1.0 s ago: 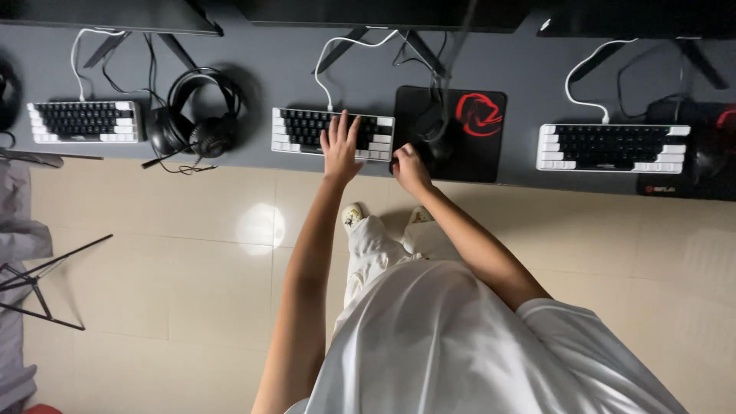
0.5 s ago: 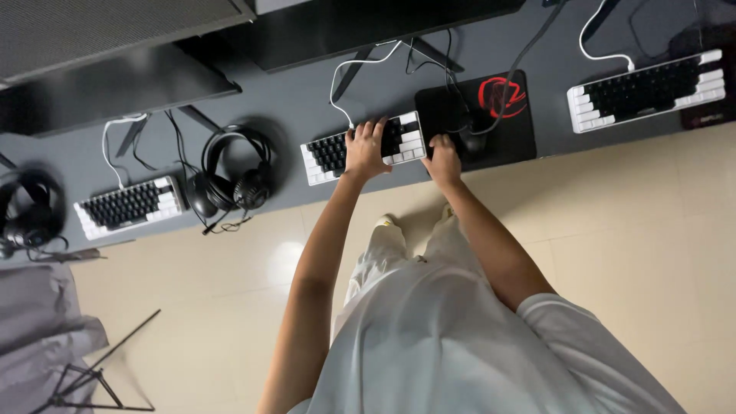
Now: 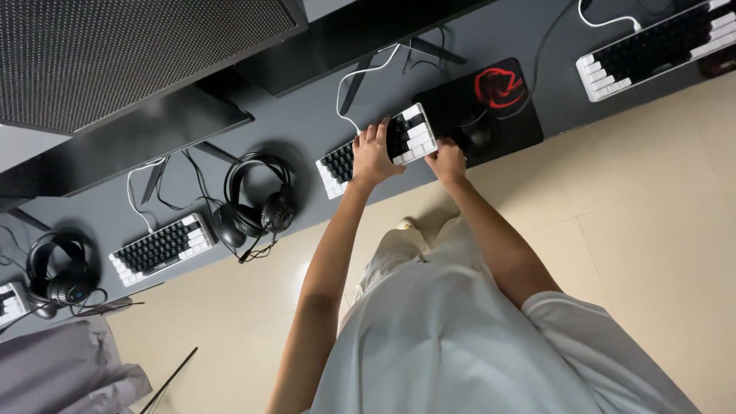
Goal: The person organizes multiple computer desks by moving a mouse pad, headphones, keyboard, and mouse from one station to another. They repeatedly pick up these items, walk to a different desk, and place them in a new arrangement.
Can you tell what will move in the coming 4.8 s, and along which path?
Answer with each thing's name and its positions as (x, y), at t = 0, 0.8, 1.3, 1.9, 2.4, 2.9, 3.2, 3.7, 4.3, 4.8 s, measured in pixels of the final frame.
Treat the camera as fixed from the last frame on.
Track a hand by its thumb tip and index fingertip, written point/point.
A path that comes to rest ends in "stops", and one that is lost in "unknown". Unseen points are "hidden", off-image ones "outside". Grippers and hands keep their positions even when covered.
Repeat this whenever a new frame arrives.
black mouse pad with red logo: (478, 118) (457, 121) stops
black wired mouse: (478, 131) (478, 131) (478, 131) (478, 131) (459, 137) (460, 118) (461, 116) (456, 119) (458, 125) (456, 129)
left hand: (402, 170)/(384, 115) (402, 178)/(389, 125) (398, 179)/(386, 127) (398, 180)/(388, 128) (397, 179)/(386, 127) (399, 173)/(383, 123) (405, 171)/(389, 122) (405, 174)/(394, 126) stops
right hand: (428, 148)/(435, 145) (484, 167)/(491, 164) (474, 163)/(476, 165) (469, 163)/(471, 167) (448, 149)/(463, 129) (448, 144)/(447, 119) (447, 144)/(447, 118) (445, 149)/(443, 125) (448, 152)/(446, 126) (450, 154)/(446, 128)

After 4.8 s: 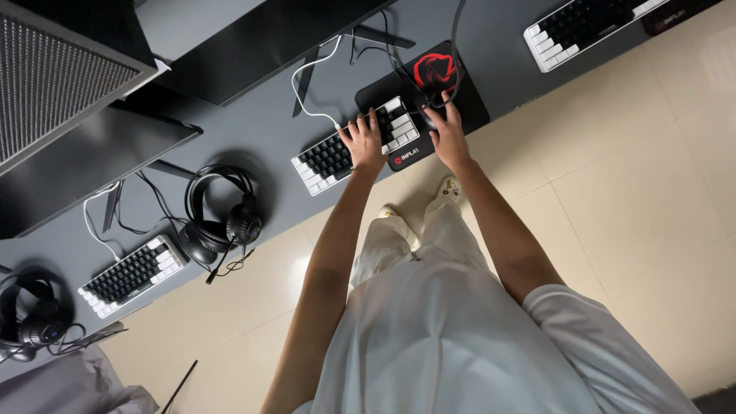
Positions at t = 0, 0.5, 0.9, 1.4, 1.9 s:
left hand: (385, 158)/(369, 108) (408, 161)/(394, 131) (443, 193)/(440, 173) (348, 331)/(358, 324) (393, 361)/(403, 361)
right hand: (431, 133)/(424, 106) (433, 147)/(437, 113) (458, 191)/(471, 162) (356, 351)/(375, 345) (395, 374)/(413, 374)

